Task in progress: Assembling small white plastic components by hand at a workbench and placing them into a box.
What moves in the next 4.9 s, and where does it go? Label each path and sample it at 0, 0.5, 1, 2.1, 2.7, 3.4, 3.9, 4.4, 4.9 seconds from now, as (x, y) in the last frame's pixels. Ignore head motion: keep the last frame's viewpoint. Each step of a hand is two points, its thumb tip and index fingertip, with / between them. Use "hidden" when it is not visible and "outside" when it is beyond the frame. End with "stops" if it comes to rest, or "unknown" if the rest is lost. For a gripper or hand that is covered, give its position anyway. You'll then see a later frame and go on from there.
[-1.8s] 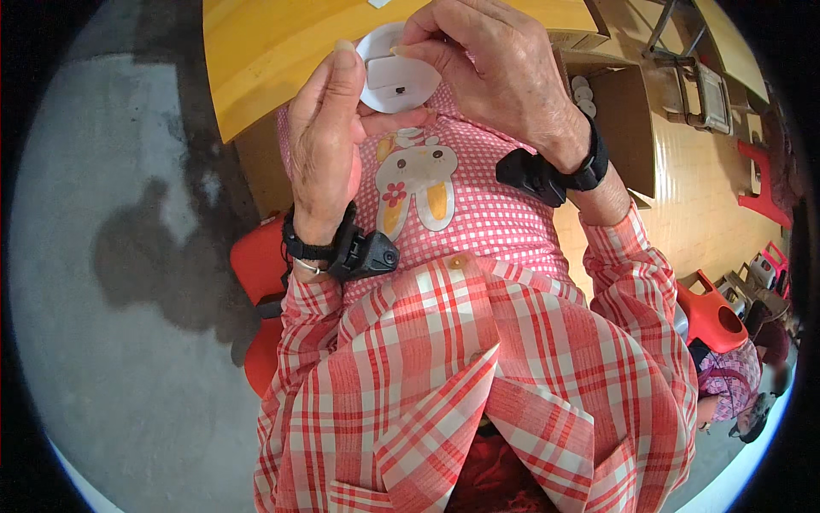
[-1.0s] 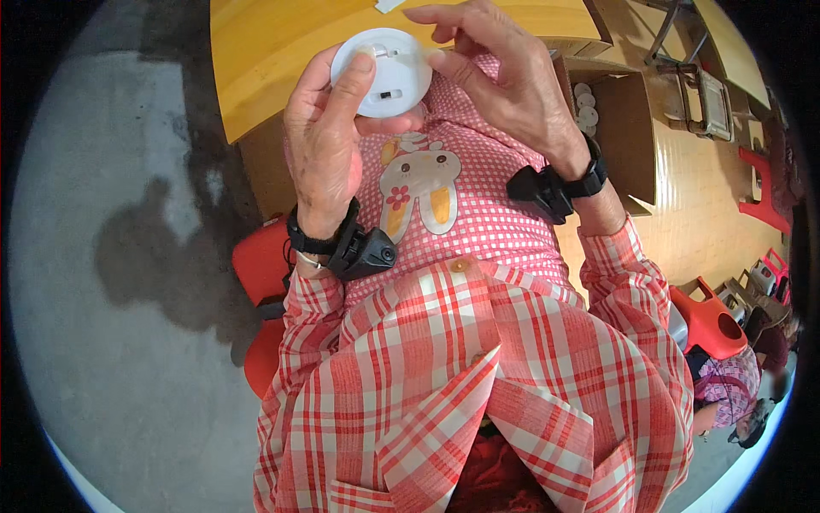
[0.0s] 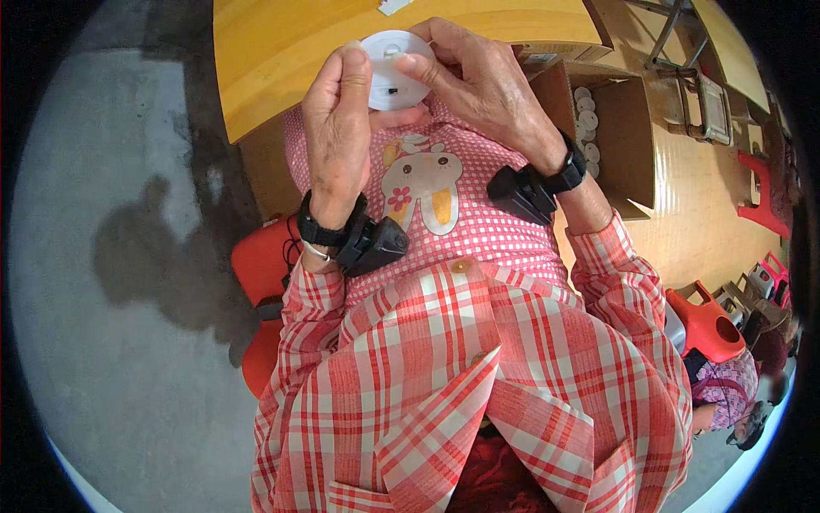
round white plastic battery base: (393, 71) (393, 66) (409, 70) (603, 148) hidden hidden hidden hidden hidden
small white battery cover: (392, 69) (393, 66) (409, 70) (603, 148) hidden hidden hidden hidden hidden
round white plastic battery base: hidden hidden hidden hidden hidden outside (334, 41) (379, 57) (371, 56)
small white battery cover: (395, 5) (395, 5) (395, 5) (395, 5) (395, 5) (392, 9) (427, 2) (384, 49) (427, 15)
left hand: (359, 51)/(391, 50) (382, 61)/(379, 40) (392, 61)/(398, 41) (374, 8)/(369, 9) outside outside (290, 47)/(326, 26) (324, 46)/(385, 40) (299, 58)/(376, 37)
right hand: (403, 64)/(415, 48) (418, 66)/(414, 38) (423, 58)/(434, 51) (599, 169)/(606, 175) (621, 108)/(618, 107) outside outside (381, 37)/(372, 32) (426, 13)/(404, 8)

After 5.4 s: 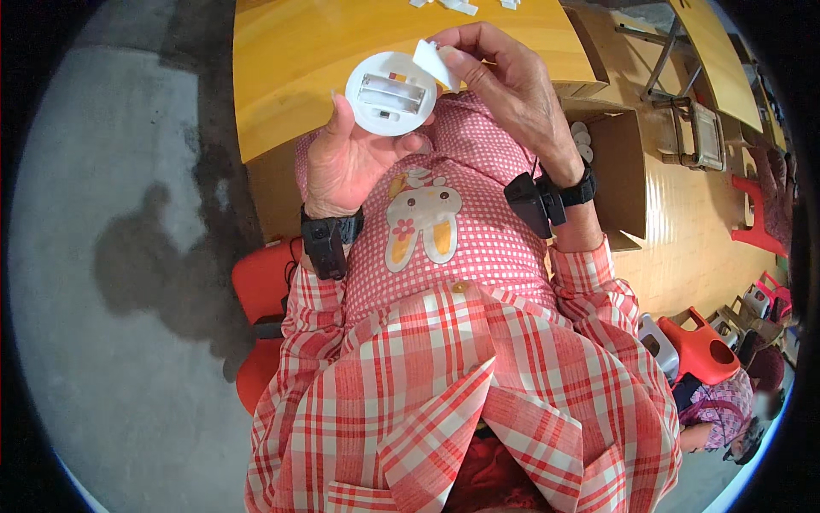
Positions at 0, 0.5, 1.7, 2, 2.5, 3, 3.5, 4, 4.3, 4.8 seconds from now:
round white plastic battery base: (391, 94) (387, 95) (389, 108) (395, 100) (396, 97) (403, 101) (396, 103) (399, 107) (405, 100) (410, 101)
small white battery cover: (436, 64) (425, 69) (414, 80) (397, 92) (393, 99) (401, 104) (401, 100) (406, 108) (409, 100) (413, 100)
left hand: (316, 98)/(392, 75) (323, 102)/(389, 71) (322, 124)/(392, 79) (335, 109)/(393, 79) (345, 109)/(391, 77) (358, 105)/(390, 76) (375, 98)/(386, 82) (388, 98)/(389, 82) (384, 90)/(389, 74) (395, 101)/(392, 77)
right hand: (448, 56)/(438, 46) (443, 65)/(432, 44) (461, 68)/(442, 39) (427, 83)/(424, 66) (416, 89)/(418, 78) (409, 96)/(405, 82) (436, 95)/(405, 70) (418, 110)/(424, 86) (426, 105)/(431, 84) (424, 106)/(430, 79)

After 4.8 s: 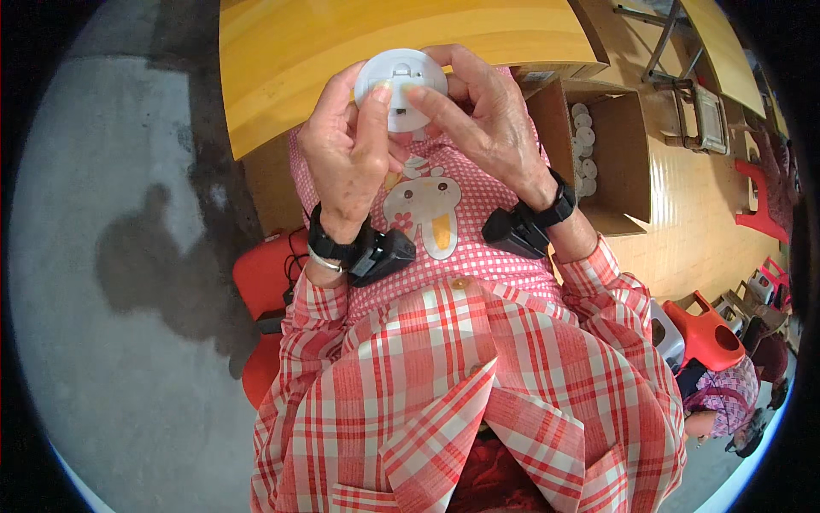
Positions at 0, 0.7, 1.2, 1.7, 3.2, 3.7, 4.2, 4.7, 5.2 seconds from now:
round white plastic battery base: (401, 90) (429, 83) (551, 72) hidden hidden hidden hidden hidden hidden
small white battery cover: (400, 92) (429, 83) (551, 72) hidden hidden hidden hidden hidden hidden
round white plastic battery base: hidden hidden hidden hidden outside (328, 23) (340, 38) (330, 56) (355, 82)
small white battery cover: hidden hidden hidden hidden outside outside (366, 9) (393, 33) (425, 57)
left hand: (385, 91)/(381, 66) (415, 88)/(412, 60) (439, 61)/(431, 41) outside outside (307, 23)/(309, 27) (307, 56)/(344, 35) (329, 65)/(319, 39) (297, 80)/(344, 43)
right hand: (416, 95)/(423, 66) (443, 69)/(439, 64) (572, 72)/(568, 68) (558, 187)/(554, 195) outside outside (392, 4)/(374, 11) (417, 34)/(399, 40) (448, 56)/(430, 47)

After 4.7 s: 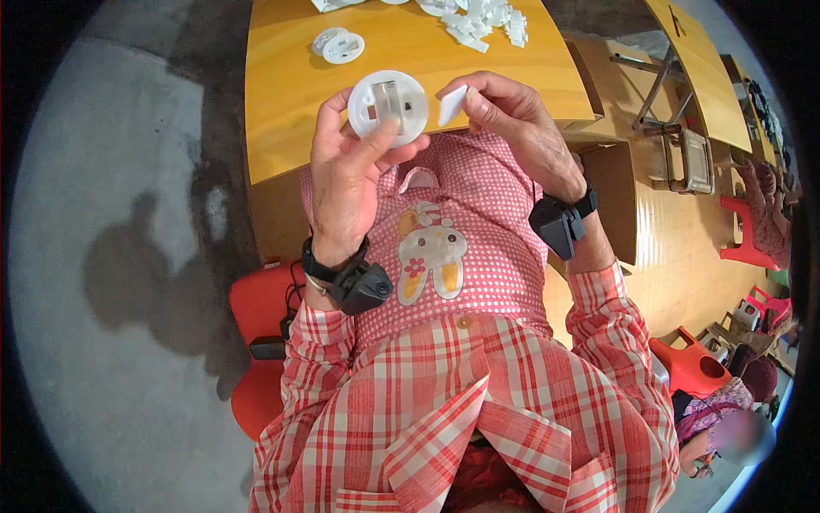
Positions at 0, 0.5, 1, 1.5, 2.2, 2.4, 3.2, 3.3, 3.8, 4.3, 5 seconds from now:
round white plastic battery base: (388, 109) (407, 135) (411, 138) (437, 144) (421, 145) (417, 147) (422, 162) (427, 163) (434, 146) (434, 149) (431, 152)
small white battery cover: (452, 105) (473, 129) (479, 134) (477, 140) (452, 154) (451, 158) (434, 192) (438, 184) (442, 160) stops
left hand: (391, 119)/(376, 90) (362, 126)/(398, 99) (391, 136)/(399, 105) (433, 167)/(424, 123) (374, 132)/(405, 105) (377, 135)/(404, 112) (418, 170)/(425, 143) (418, 163)/(428, 139) (392, 137)/(422, 110) (392, 139)/(422, 115) (391, 140)/(422, 119)
right hand: (462, 104)/(444, 104) (484, 125)/(468, 113) (487, 133)/(481, 99) (485, 134)/(472, 110) (458, 147)/(455, 134) (458, 150)/(460, 138) (455, 184)/(447, 169) (454, 175)/(451, 163) (459, 150)/(464, 135) (452, 153)/(456, 139) (452, 164)/(457, 136)

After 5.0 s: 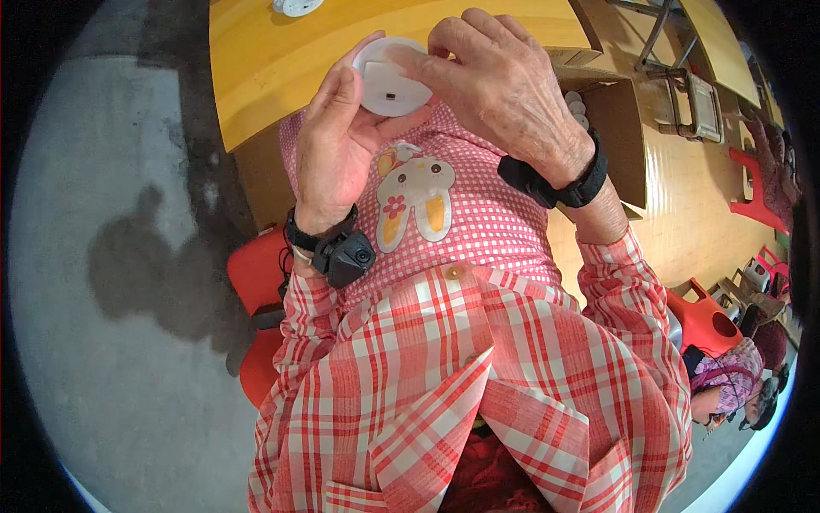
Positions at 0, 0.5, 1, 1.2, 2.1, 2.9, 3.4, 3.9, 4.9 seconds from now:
round white plastic battery base: (393, 77) (378, 75) (385, 78) (380, 74) (392, 76) (613, 89) hidden hidden hidden
small white battery cover: (391, 77) (381, 75) (385, 81) (380, 78) (391, 78) (613, 89) hidden hidden hidden
round white plastic battery base: (302, 5) (302, 5) (302, 5) (302, 5) (302, 5) (302, 5) outside (323, 36) (313, 52)
left hand: (337, 67)/(380, 43) (352, 65)/(370, 48) (364, 68)/(362, 51) (359, 65)/(356, 47) (375, 68)/(373, 50) (353, 13)/outside (311, 4)/outside (314, 20)/(311, 12) (283, 34)/(325, 21)
right hand: (420, 87)/(422, 50) (420, 90)/(414, 37) (403, 91)/(418, 63) (396, 78)/(409, 57) (409, 86)/(412, 61) (611, 97)/(606, 95) (565, 159)/(565, 164) outside outside

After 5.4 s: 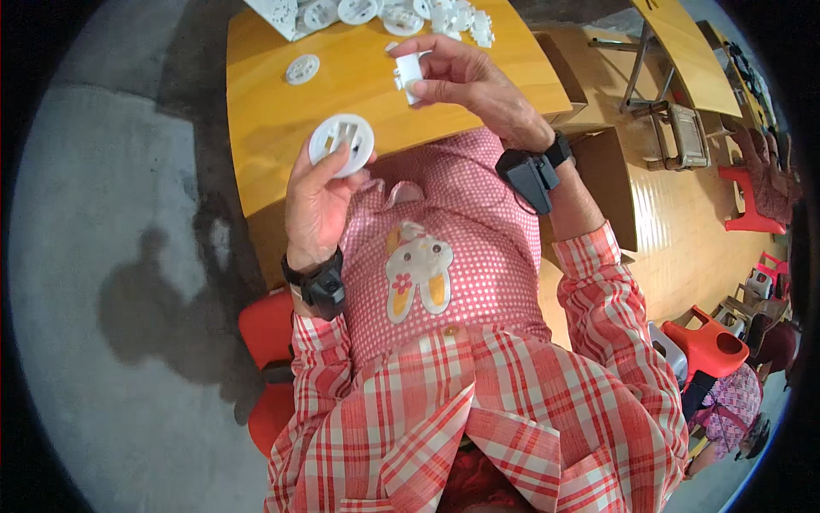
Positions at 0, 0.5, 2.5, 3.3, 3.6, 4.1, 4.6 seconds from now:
round white plastic battery base: (342, 145) (354, 146) (384, 144) (380, 147) (379, 148) (380, 150) (383, 156)
small white battery cover: (410, 78) (416, 98) (400, 142) (380, 149) (378, 149) (378, 158) (381, 158)
left hand: (339, 147)/(340, 126) (361, 166)/(351, 128) (354, 165)/(361, 133) unknown
right hand: (412, 94)/(393, 59) (415, 108)/(397, 79) (410, 137)/(407, 120) (396, 137)/(396, 127) (397, 135)/(395, 125) (393, 151)/(398, 131) (400, 150)/(400, 134)

